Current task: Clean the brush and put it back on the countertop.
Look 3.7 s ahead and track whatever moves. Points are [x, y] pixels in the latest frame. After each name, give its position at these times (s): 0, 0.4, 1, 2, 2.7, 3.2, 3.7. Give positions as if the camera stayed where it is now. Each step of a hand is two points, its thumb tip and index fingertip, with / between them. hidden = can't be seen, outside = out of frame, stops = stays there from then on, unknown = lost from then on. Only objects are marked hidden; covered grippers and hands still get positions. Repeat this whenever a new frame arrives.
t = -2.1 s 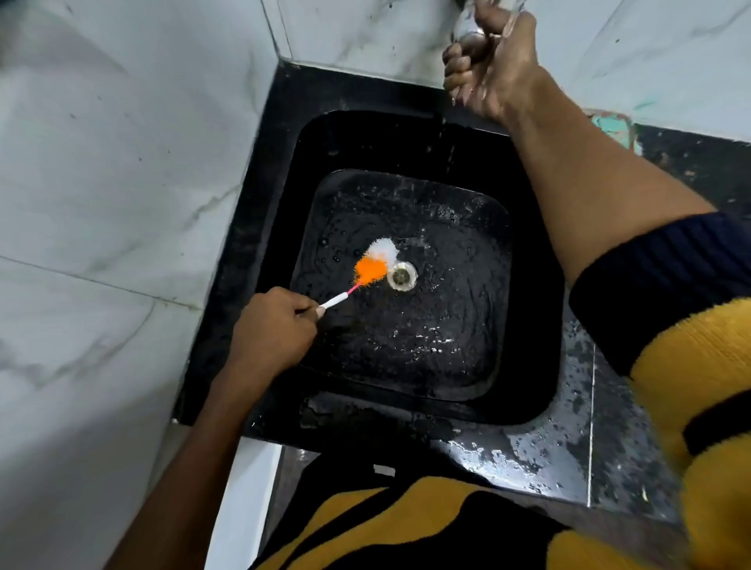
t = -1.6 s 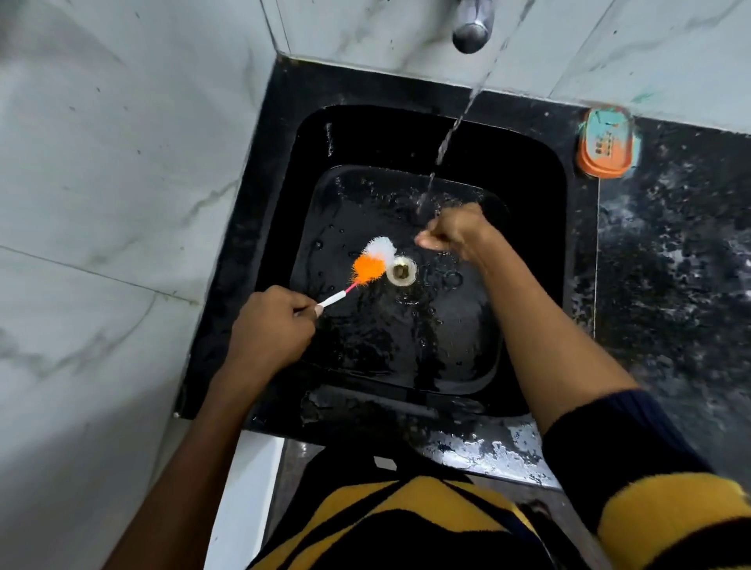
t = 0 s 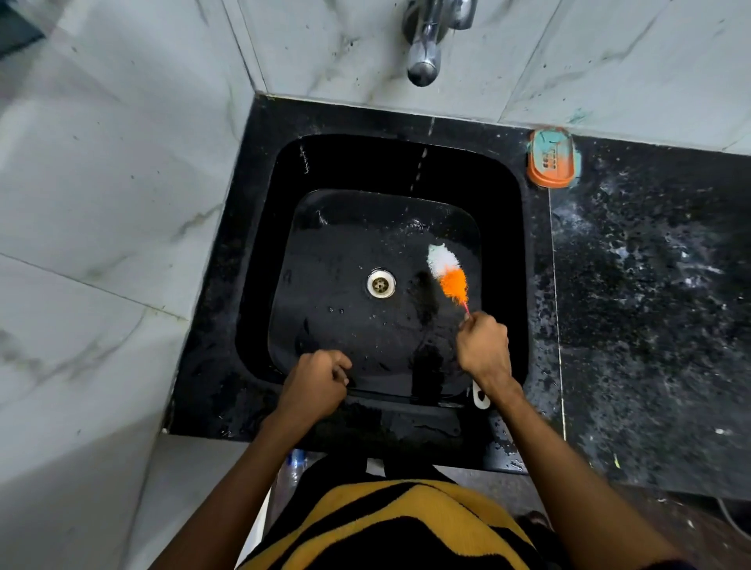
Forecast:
orange and white bottle brush: [465, 308] [471, 315] [385, 294] [322, 274] [321, 273] [318, 276] [306, 274]
left hand: [336, 380]/[349, 369] [346, 385]/[366, 371] [399, 347]/[402, 348] [318, 327]/[325, 325] [317, 325]/[322, 322] [314, 327]/[318, 324] [302, 325]/[307, 323]
right hand: [469, 316]/[466, 329] [475, 322]/[469, 338] [388, 296]/[375, 305] [418, 62]/[402, 88] [420, 173]/[412, 160] unknown

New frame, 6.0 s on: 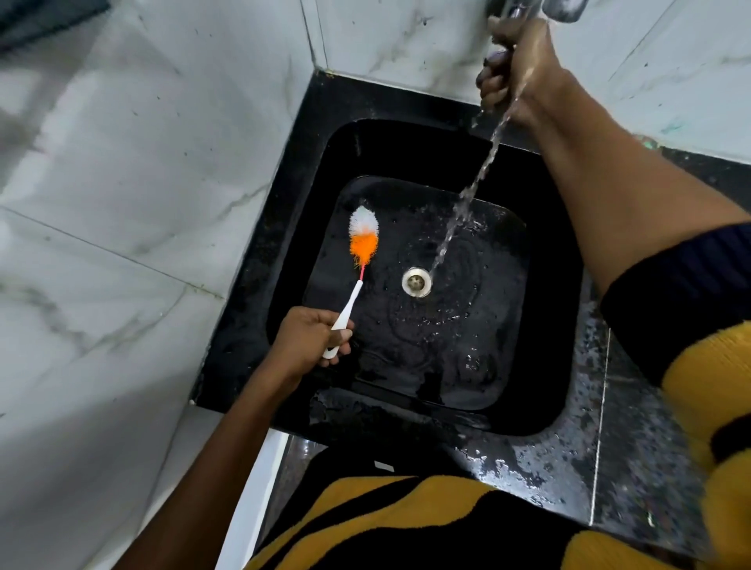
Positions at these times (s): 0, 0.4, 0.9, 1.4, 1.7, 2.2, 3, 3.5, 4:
orange and white bottle brush: [360, 279] [356, 282] [354, 291] [351, 297] [356, 298] [384, 307] [625, 311] [643, 311] [643, 311]
left hand: [346, 331]/[350, 330] [342, 336]/[348, 334] [339, 345]/[345, 343] [337, 351]/[342, 349] [340, 353]/[346, 351] [367, 364]/[371, 363] [453, 379]/[454, 360] [435, 391]/[440, 375] [434, 395]/[440, 379]
right hand: [493, 36]/[494, 53] [523, 71]/[480, 86] [458, 265]/[455, 265] [454, 289]/[445, 290] [449, 299]/[438, 291] [403, 327]/[403, 340] [594, 347]/[607, 372] [621, 347]/[631, 356] [608, 346]/[641, 347]

